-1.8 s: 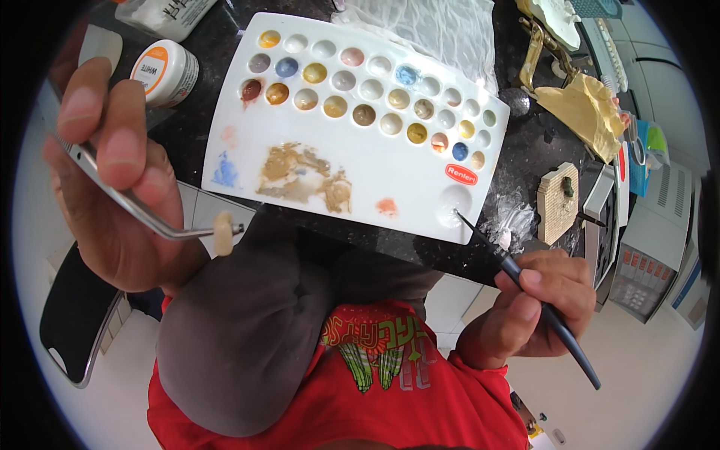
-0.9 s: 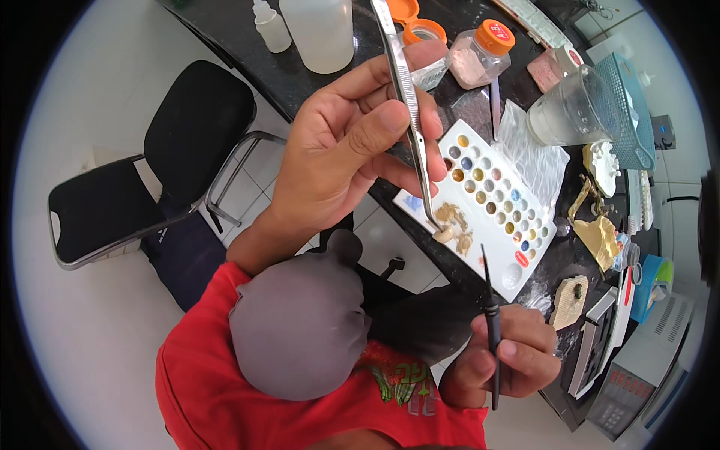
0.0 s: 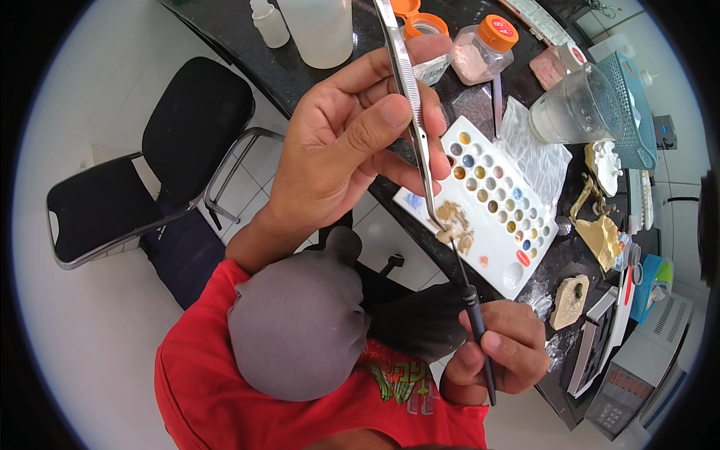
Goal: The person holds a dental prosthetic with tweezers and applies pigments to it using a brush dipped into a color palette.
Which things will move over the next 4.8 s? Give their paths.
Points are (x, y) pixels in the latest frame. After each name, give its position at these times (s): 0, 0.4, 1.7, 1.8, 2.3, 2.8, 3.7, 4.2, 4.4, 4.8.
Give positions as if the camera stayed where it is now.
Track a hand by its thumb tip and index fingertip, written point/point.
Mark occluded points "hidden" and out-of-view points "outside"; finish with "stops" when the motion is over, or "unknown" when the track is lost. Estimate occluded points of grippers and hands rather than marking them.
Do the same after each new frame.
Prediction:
right hand: (451, 337)/(490, 334) (453, 336)/(487, 336) (451, 339)/(486, 336) (452, 342)/(488, 339) (455, 333)/(489, 332) (464, 335)/(499, 333) (462, 333)/(495, 328) (468, 332)/(501, 329) (462, 334)/(496, 331) (457, 333)/(494, 329)

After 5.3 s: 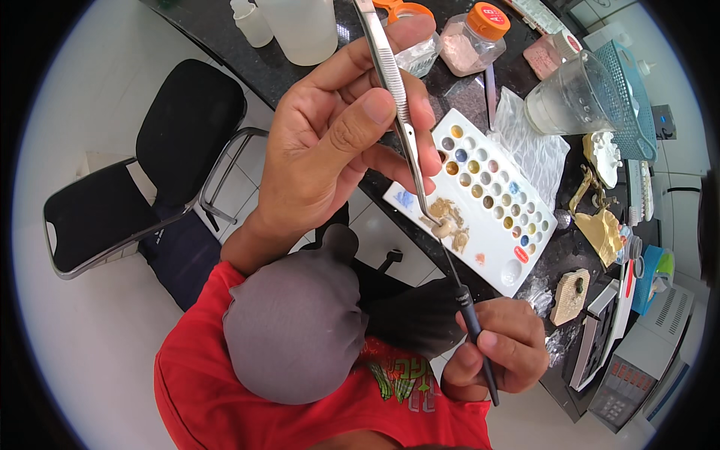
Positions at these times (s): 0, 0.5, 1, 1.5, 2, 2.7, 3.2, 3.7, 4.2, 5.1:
curved metal tweezers: (389, 71) (388, 71) (386, 72) (372, 73) (363, 84) (323, 126) (333, 253) (333, 264) (372, 254) (433, 238)
small beige dental crown: (442, 228) (441, 230) (439, 229) (442, 210) (439, 215) (439, 192) (454, 186) hidden hidden (502, 212)
thin black paintbrush: (472, 323) (477, 320) (481, 320) (509, 312) (482, 311) (521, 306) (498, 301) (492, 300) (490, 298) (543, 347)
left hand: (378, 88)/(416, 33) (379, 84)/(417, 31) (376, 86)/(413, 35) (374, 100)/(382, 24) (334, 123)/(362, 43) (403, 202)/(385, 71) (403, 255)/(431, 191) (404, 263)/(424, 200) unknown
right hand: (453, 334)/(487, 332) (457, 335)/(490, 331) (460, 335)/(493, 329) (482, 331)/(518, 322) (453, 333)/(493, 327) (497, 319)/(531, 309) (480, 316)/(511, 306) (471, 316)/(505, 306) (469, 311)/(502, 304) (530, 329)/(545, 323)

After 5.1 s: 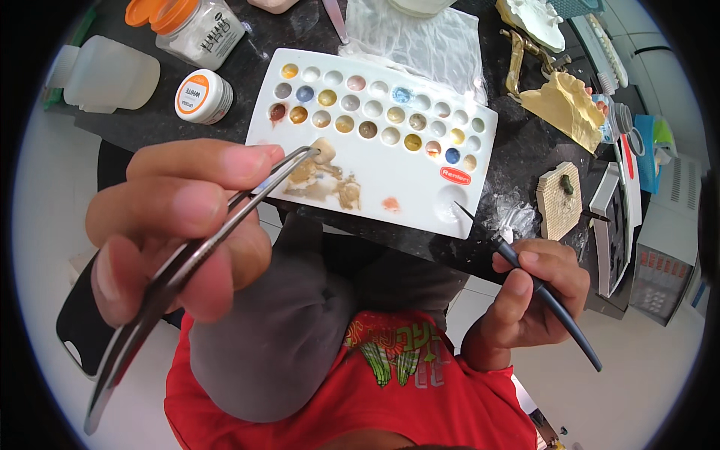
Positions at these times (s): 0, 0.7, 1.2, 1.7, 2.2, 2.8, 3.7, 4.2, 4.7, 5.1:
curved metal tweezers: (197, 253) (208, 271) (195, 350) stops
small beige dental crown: (322, 151) (282, 154) (244, 160) (240, 162) stops
thin black paintbrush: (536, 288) (534, 290) (430, 275) stops
left hand: (192, 337)/(99, 253) (250, 329)/(151, 266) (271, 301)/(180, 280) (268, 300)/(174, 274) (264, 301)/(176, 268) (262, 306)/(175, 277) stops
right hand: (510, 268)/(529, 254) (520, 288)/(547, 271) (406, 285)/(448, 273) (399, 277)/(437, 266) (404, 276)/(441, 265) (409, 274)/(443, 262) (407, 283)/(444, 269) stops

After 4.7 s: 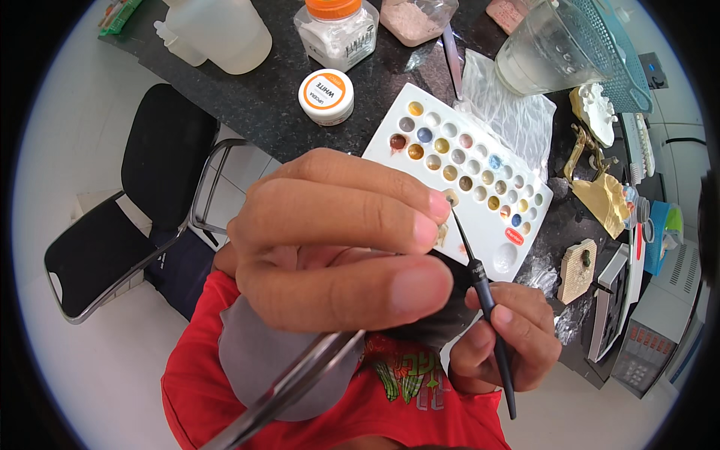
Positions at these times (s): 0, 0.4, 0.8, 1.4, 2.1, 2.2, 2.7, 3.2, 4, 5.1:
curved metal tweezers: (335, 345) (335, 345) (334, 347) (334, 347) (278, 142) hidden hidden hidden hidden hidden
small beige dental crown: (451, 198) (451, 198) (449, 201) (451, 203) (433, 188) hidden hidden hidden hidden hidden
thin black paintbrush: (488, 308) (487, 308) (489, 306) (497, 309) (507, 300) (499, 299) (486, 294) (483, 296) (483, 296) (512, 298)
left hand: (396, 310)/(425, 280) (394, 310)/(420, 282) (394, 311)/(421, 283) (395, 315)/(422, 288) (388, 228)/outside unknown
right hand: (471, 310)/(504, 308) (470, 309)/(503, 306) (470, 305)/(506, 301) (475, 314)/(511, 307) (484, 311)/(518, 298) (477, 309)/(511, 298) (469, 298)/(500, 291) (464, 297)/(495, 290) (464, 295)/(496, 289) (485, 312)/(520, 300)

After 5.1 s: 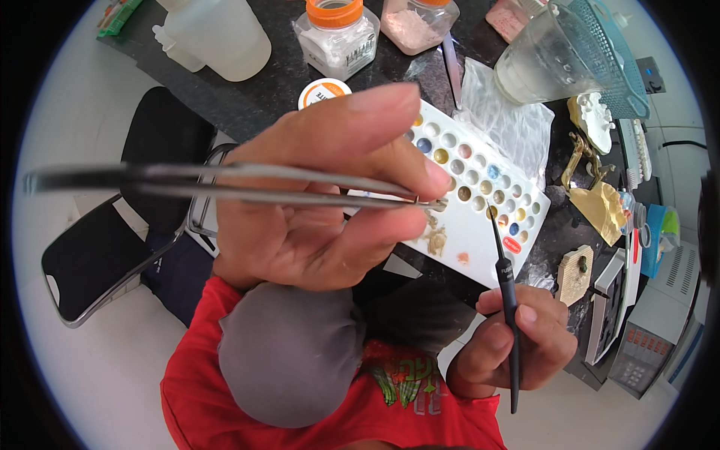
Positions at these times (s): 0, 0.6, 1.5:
curved metal tweezers: hidden (275, 244) (285, 203)
thin black paintbrush: (510, 306) (485, 308) (487, 309)
right hand: (484, 320)/(518, 308) (467, 313)/(498, 305) (470, 325)/(503, 311)

